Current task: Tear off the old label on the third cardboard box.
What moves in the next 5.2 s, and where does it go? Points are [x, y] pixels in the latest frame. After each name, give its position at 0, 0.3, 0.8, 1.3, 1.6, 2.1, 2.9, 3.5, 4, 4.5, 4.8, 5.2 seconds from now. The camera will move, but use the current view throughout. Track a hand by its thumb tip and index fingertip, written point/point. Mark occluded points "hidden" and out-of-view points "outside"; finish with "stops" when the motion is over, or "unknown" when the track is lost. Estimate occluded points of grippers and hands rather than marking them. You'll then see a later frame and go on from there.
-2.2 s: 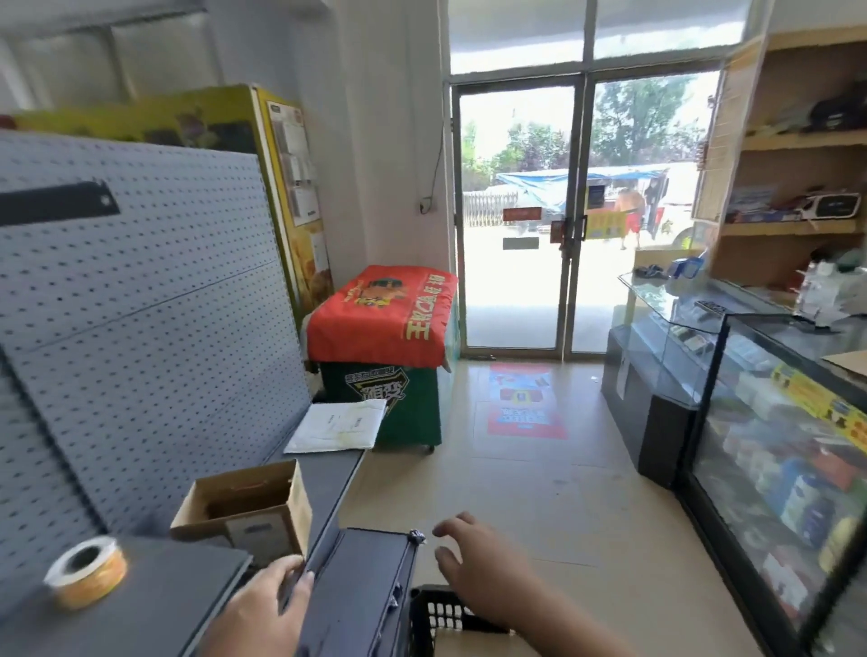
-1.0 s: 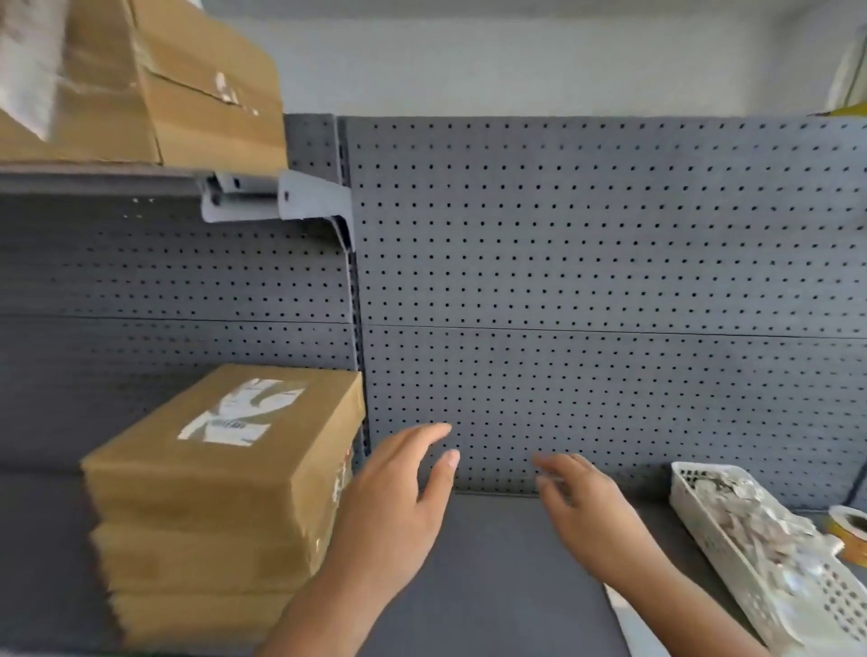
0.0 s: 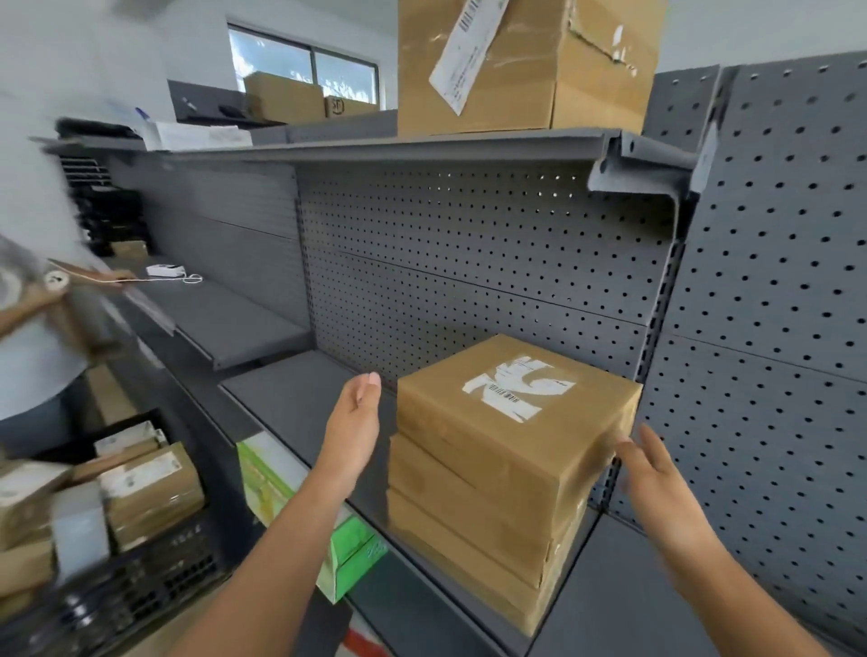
flat brown cardboard box: [518, 420] [496, 409] [490, 409] [557, 431] [677, 485] [832, 643] outside outside stops
left hand: [373, 372]/[371, 371] [393, 347]/[405, 364] [411, 358]/[422, 364] [462, 381]/[467, 372] [543, 422]/[553, 409] [685, 554]/[668, 538] [670, 599]/[650, 592] [668, 605]/[650, 585] [718, 583]/[722, 552] [730, 593]/[740, 567] stops
right hand: [621, 429]/[643, 414] [594, 418]/[603, 418] [589, 419]/[569, 427] [679, 450]/[650, 457] [836, 519]/[789, 518] outside outside outside outside [799, 611]/[778, 597] [782, 587]/[762, 582] [787, 593]/[765, 581]

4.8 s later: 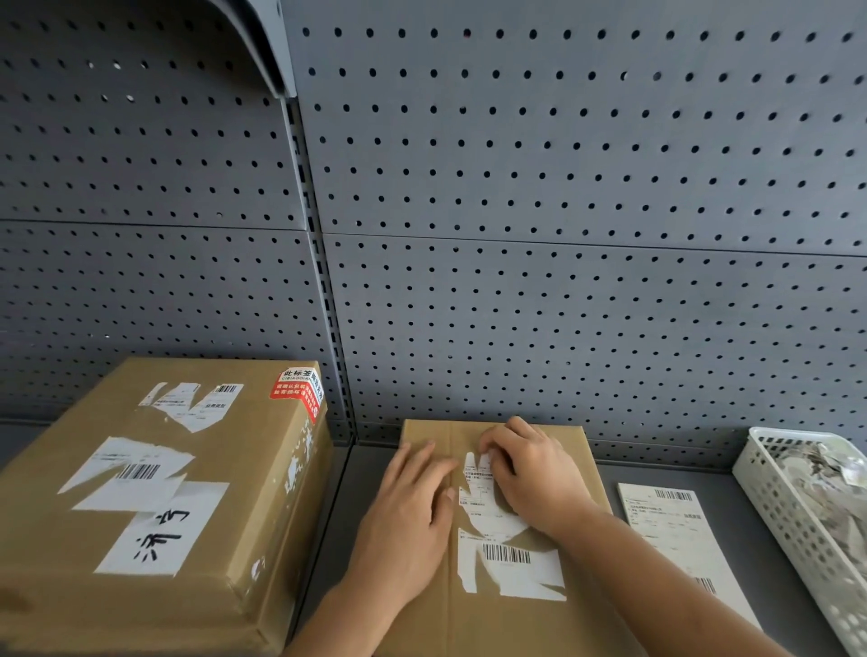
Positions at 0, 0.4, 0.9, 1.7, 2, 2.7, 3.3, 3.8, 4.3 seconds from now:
torn white shipping label: [499, 530] [499, 530] [499, 530] [499, 530] [499, 530] [499, 530] [503, 536] [517, 546] [526, 547]
right hand: [495, 448]/[482, 451] [499, 452]/[484, 449] [499, 457]/[487, 456] [489, 444]/[483, 444] [516, 465]/[490, 451] [493, 453]/[486, 460] [507, 478]/[503, 482] [534, 494]/[523, 497] [578, 482]/[553, 491]

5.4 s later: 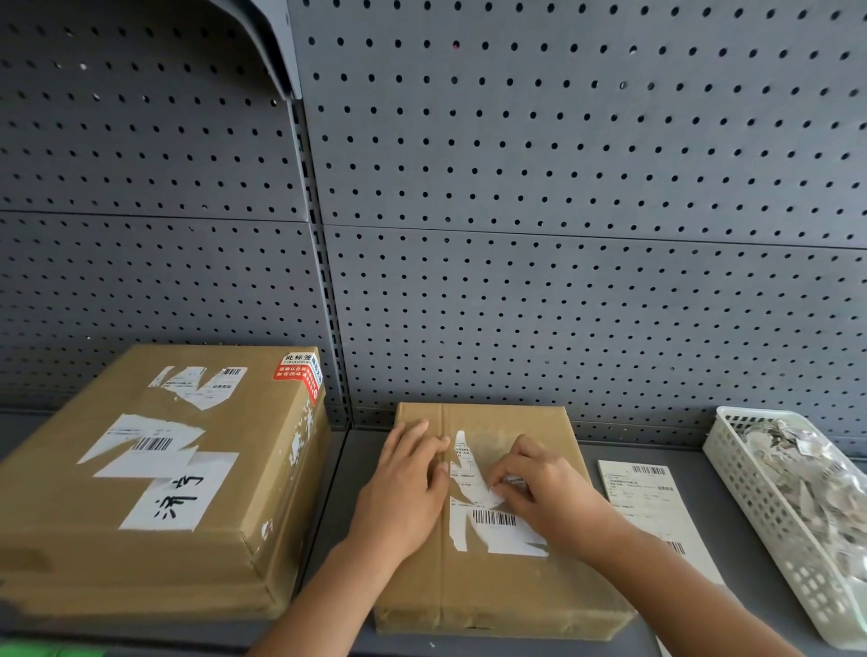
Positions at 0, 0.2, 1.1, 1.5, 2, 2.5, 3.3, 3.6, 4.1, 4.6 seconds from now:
right hand: [497, 486]/[491, 485] [507, 484]/[499, 489] [530, 438]/[517, 458] [488, 429]/[471, 429] [475, 421]/[464, 434] [478, 425]/[465, 433] [477, 425]/[467, 437] [475, 422]/[464, 432] [478, 421]/[468, 434] [465, 425]/[465, 428]

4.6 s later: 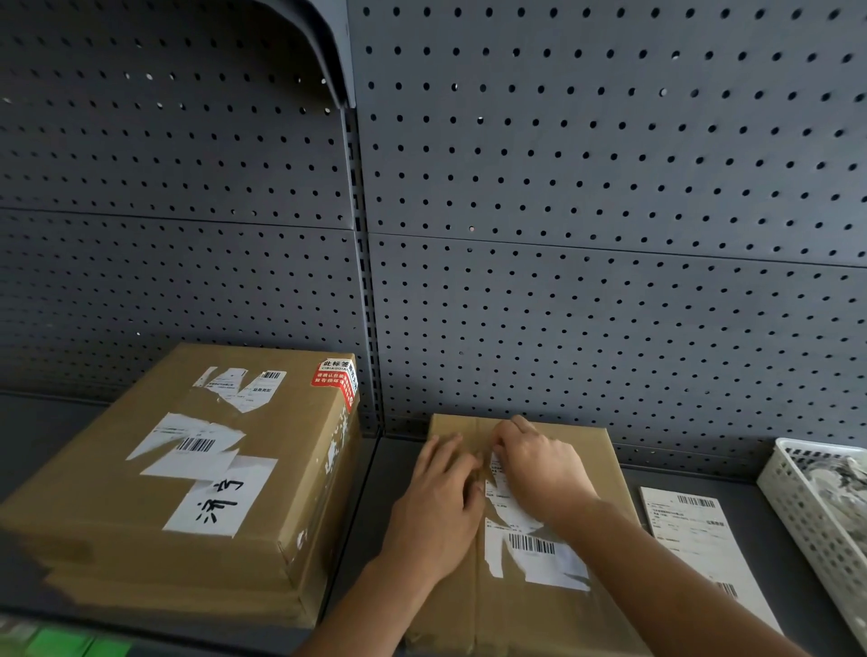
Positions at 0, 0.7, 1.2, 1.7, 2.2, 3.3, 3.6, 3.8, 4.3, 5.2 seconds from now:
torn white shipping label: [522, 524] [522, 524] [519, 522] [535, 526] [609, 482] [520, 541] stops
right hand: [501, 442]/[501, 444] [498, 441]/[500, 445] [527, 472]/[521, 479] [556, 495]/[554, 504] [616, 465]/[604, 464] [505, 472]/[494, 482] [504, 472]/[486, 475] [507, 473]/[493, 476] [493, 480]/[482, 477] [498, 493]/[484, 480]

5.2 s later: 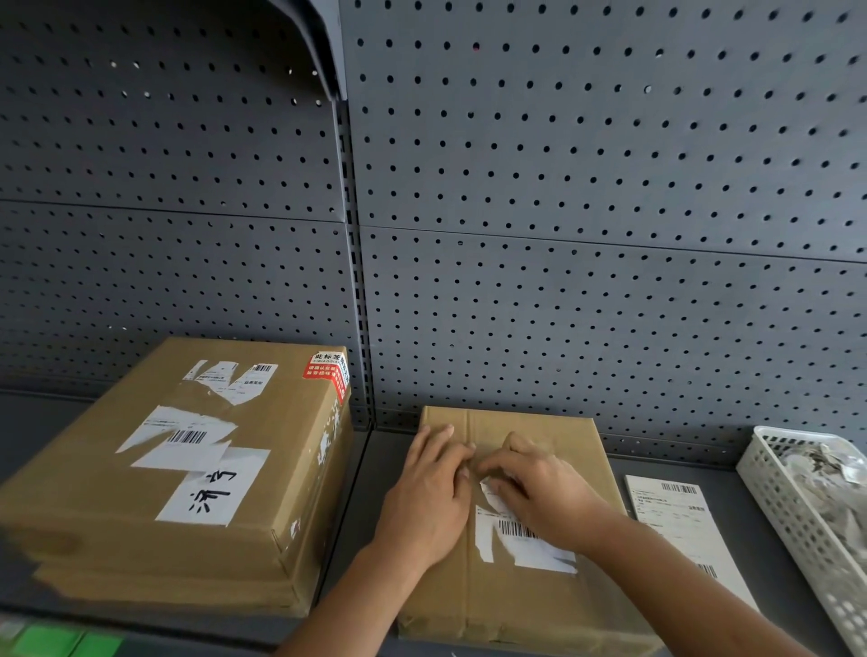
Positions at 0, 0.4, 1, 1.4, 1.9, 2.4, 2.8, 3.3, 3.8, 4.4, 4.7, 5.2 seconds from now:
torn white shipping label: [509, 526] [511, 517] [542, 521] [568, 516] [647, 475] [567, 541] [576, 538] [604, 505] [509, 532] [505, 533] [504, 534] [487, 534]
right hand: [489, 481]/[476, 469] [516, 489]/[513, 497] [565, 500]/[563, 515] [585, 497]/[580, 511] [658, 463]/[652, 478] [553, 544]/[532, 525] [584, 524]/[584, 541] [589, 491]/[606, 507] [513, 502]/[483, 503] [514, 496]/[481, 498] [501, 498]/[485, 505] [491, 505]/[487, 507]

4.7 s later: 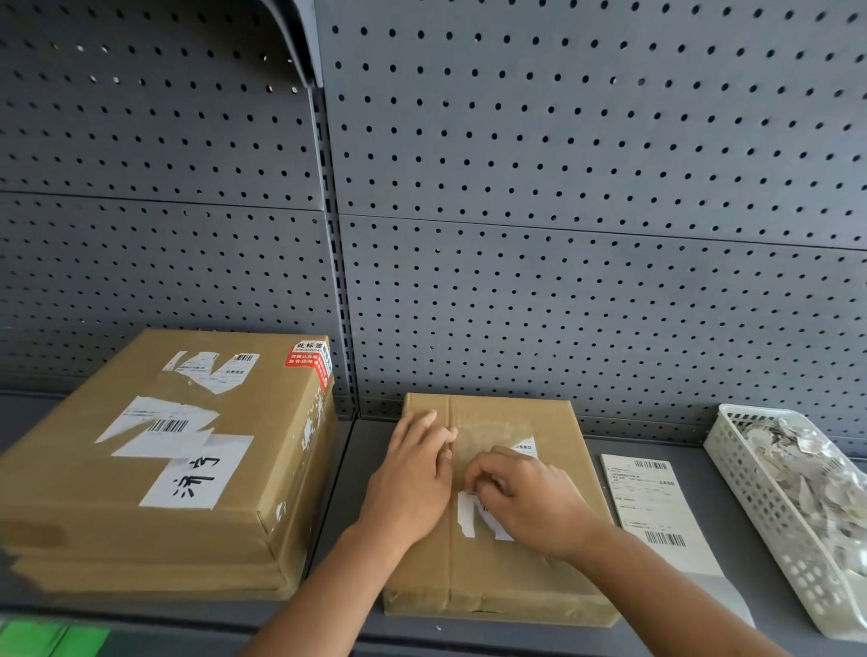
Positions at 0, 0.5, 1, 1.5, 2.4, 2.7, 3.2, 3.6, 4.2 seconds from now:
torn white shipping label: [484, 511] [467, 511] [493, 515] [543, 498] [549, 522] [593, 516] [585, 458] [555, 443] [550, 440]
right hand: [480, 477]/[465, 484] [471, 483]/[467, 486] [504, 503]/[496, 512] [549, 476]/[545, 482] [550, 509]/[546, 522] [602, 476]/[599, 502] [571, 455]/[547, 450] [551, 436]/[536, 439] [547, 433]/[533, 433]

